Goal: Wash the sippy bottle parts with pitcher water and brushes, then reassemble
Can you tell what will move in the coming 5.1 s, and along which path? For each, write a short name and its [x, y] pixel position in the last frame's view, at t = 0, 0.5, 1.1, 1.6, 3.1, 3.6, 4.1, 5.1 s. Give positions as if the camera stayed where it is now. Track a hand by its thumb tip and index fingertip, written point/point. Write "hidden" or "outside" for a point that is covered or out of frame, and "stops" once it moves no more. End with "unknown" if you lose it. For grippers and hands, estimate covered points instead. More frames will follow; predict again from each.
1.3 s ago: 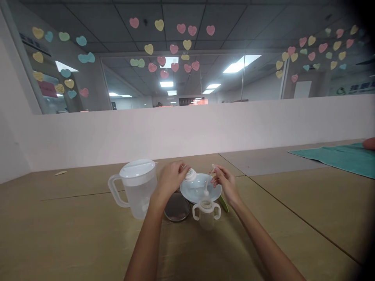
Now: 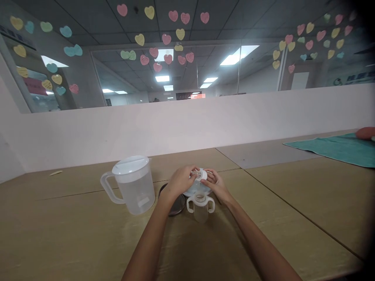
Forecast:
clear plastic pitcher with white lid: [134, 185] [134, 185] [134, 185] [134, 185] hidden [141, 180] [144, 177] [151, 167]
white screw collar: [202, 175] [204, 177] [206, 179] [208, 182] [201, 186] stops
clear dome cap: [195, 173] [197, 175] [197, 176] [194, 186] [190, 186] stops
left hand: [197, 174]/[200, 172] [199, 177]/[200, 174] [201, 175]/[203, 174] [191, 187]/[191, 185] unknown
right hand: [203, 180]/[204, 171] [203, 182]/[202, 171] [208, 179]/[204, 172] [206, 180]/[209, 176] [211, 183]/[208, 185] stops

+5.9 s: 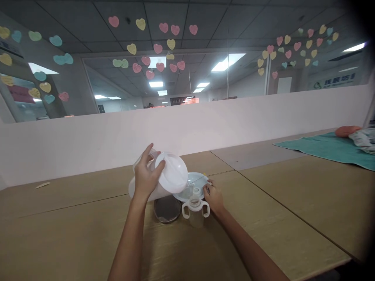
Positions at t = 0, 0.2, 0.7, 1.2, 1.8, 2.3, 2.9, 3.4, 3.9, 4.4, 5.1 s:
clear plastic pitcher with white lid: [160, 176] [163, 177] [164, 176] [141, 185] [132, 193] stops
weighted straw with disc: hidden hidden hidden hidden hidden hidden hidden hidden [188, 178] [182, 177] [179, 175]
yellow sponge brush with green handle: hidden hidden hidden hidden hidden [211, 189] [209, 186] [208, 186] [218, 183] [198, 174] [197, 183]
left hand: [163, 161]/[153, 144] [174, 166]/[169, 146] [165, 162]/[157, 146] [126, 165]/[111, 165] [115, 173]/[110, 171] [125, 174]/[94, 169] [194, 193]/[198, 195] [196, 193]/[194, 189] [188, 175]/[188, 172] [182, 169]/[184, 172] [180, 166]/[180, 165]
right hand: [206, 187]/[203, 189] [206, 187]/[203, 189] [206, 187]/[203, 189] [206, 187]/[203, 189] [206, 187]/[203, 188] [215, 188]/[216, 186] [207, 194]/[209, 192] [208, 194]/[207, 192] [218, 185]/[218, 184] [211, 187]/[205, 179] [213, 190]/[207, 188]

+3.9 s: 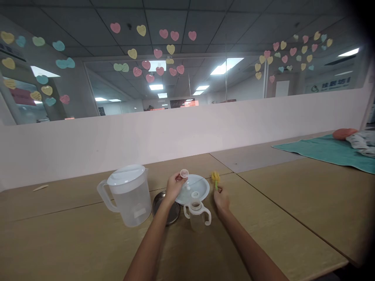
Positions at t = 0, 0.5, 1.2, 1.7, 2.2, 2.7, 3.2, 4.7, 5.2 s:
clear dome cap: [185, 194] [185, 194] [185, 194] [185, 194] [185, 194] [183, 189] [181, 184] [164, 200] [166, 198]
weighted straw with disc: [186, 180] [180, 179] [177, 177] [169, 179] [164, 193] [158, 211] stops
yellow sponge brush with green handle: [217, 185] [197, 176] [195, 186] [198, 181] stops
left hand: [187, 178]/[187, 174] [181, 171]/[182, 174] [179, 169]/[179, 167] [170, 170]/[170, 170] unknown
right hand: [217, 188]/[217, 187] [210, 189]/[204, 182] [211, 192]/[206, 191] [213, 190]/[208, 187] stops

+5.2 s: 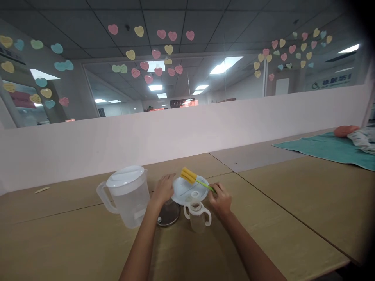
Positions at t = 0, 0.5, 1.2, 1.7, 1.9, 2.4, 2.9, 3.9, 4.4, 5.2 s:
white screw collar: [195, 195] hidden hidden [187, 172] [182, 174] [171, 201] [168, 214] stops
clear silicone nipple: hidden hidden hidden hidden hidden [195, 196] [195, 196] [192, 190] [182, 177] [185, 170]
yellow sponge brush with green handle: [199, 182] [207, 178] [205, 178] [207, 178] [201, 183] [203, 182] stops
left hand: [173, 186]/[177, 174] [197, 196]/[195, 197] [194, 196]/[192, 197] [183, 172]/[187, 173] [180, 173]/[181, 173] [172, 204]/[169, 205] [177, 199]/[175, 199] [190, 193]/[193, 190] [180, 179]/[184, 179] [179, 174]/[185, 175]

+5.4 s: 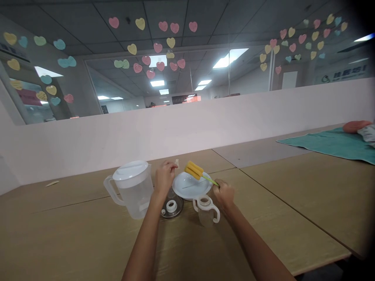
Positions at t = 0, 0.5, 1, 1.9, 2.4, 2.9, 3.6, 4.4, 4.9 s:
sippy bottle body with handles: [206, 211] [206, 211] [206, 211] [206, 211] [206, 211] [206, 211] [206, 199] [173, 176] [183, 178]
white screw collar: [171, 206] [171, 206] [171, 206] [168, 197] [170, 202] stops
clear silicone nipple: [176, 163] [171, 187] hidden hidden hidden hidden hidden hidden hidden
yellow sponge brush with green handle: [204, 176] [205, 176] [205, 176] [204, 176] [204, 178] [205, 176] [216, 166] [196, 183] [197, 182]
left hand: [173, 169]/[178, 169] [167, 196]/[170, 193] [170, 200]/[173, 199] [166, 197]/[165, 196] unknown
right hand: [218, 185]/[215, 186] [218, 185]/[216, 187] [217, 184]/[216, 187] [217, 185]/[216, 187] [218, 186]/[216, 188] [218, 185]/[216, 187] [221, 178]/[219, 178] [209, 185]/[208, 184] [207, 185]/[206, 187]

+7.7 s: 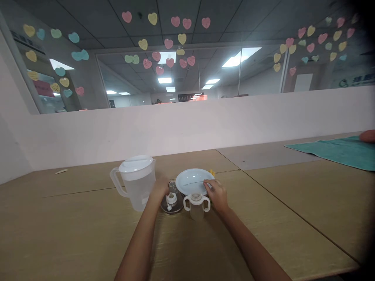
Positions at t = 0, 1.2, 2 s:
clear silicone nipple: hidden [190, 178] [201, 178]
thin wire straw brush: [197, 183] [199, 179] [205, 179]
left hand: [168, 194]/[169, 192] [191, 180]/[192, 181] [201, 178]/[203, 181]
right hand: [206, 183]/[204, 182] [212, 180]/[211, 177] [208, 181]/[206, 179]

